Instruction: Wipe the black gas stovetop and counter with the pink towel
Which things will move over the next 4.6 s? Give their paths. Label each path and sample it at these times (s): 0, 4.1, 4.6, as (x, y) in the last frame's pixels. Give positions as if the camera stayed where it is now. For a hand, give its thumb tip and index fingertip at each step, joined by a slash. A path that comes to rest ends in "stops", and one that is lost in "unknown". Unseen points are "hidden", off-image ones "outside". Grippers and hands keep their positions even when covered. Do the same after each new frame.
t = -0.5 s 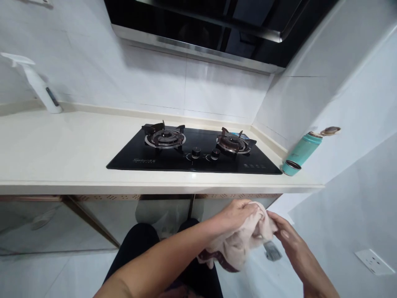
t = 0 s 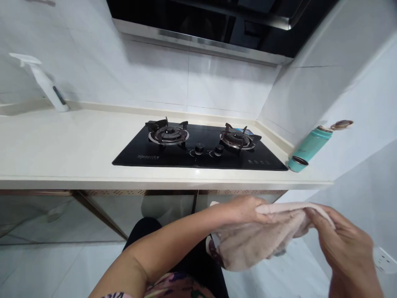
pink towel: (261, 234) (131, 178) (126, 178)
left hand: (272, 224)/(265, 218) outside outside

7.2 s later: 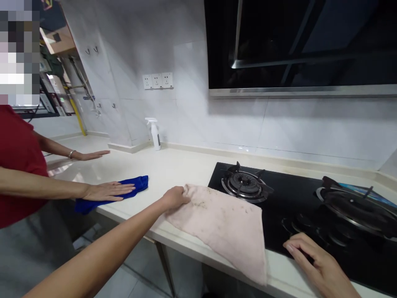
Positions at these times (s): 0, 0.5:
pink towel: (220, 225) (203, 216)
left hand: (189, 200)/(184, 198) (192, 176)/(187, 179)

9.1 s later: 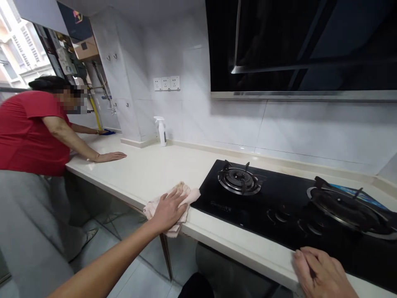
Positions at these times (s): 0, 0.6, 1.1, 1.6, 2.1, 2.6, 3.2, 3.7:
pink towel: (174, 207) (207, 200) (263, 238) (271, 245) (233, 232) (278, 255) (212, 212) (292, 267)
left hand: (185, 205)/(188, 197) (222, 194)/(219, 187) (297, 257)/(279, 224) (235, 210)/(236, 195) (202, 198)/(204, 194) (202, 200)/(204, 193) (191, 193)/(190, 184) (196, 193)/(198, 192)

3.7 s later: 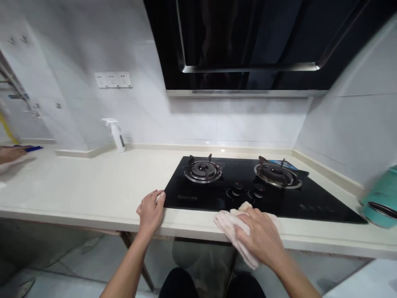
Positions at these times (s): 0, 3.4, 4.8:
pink towel: (243, 230) (354, 261) (189, 213)
left hand: (161, 194)/(164, 193) (170, 197)/(168, 192) (168, 197)/(170, 195)
right hand: (238, 227)/(233, 218) (349, 244)/(346, 245) (177, 215)/(180, 205)

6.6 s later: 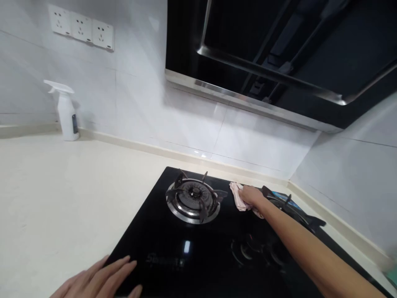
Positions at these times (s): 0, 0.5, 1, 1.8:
pink towel: (242, 198) (213, 183) (238, 208) (228, 220)
right hand: (237, 195)/(240, 191) (211, 177)/(212, 176) (230, 201)/(226, 194) (230, 232)/(223, 224)

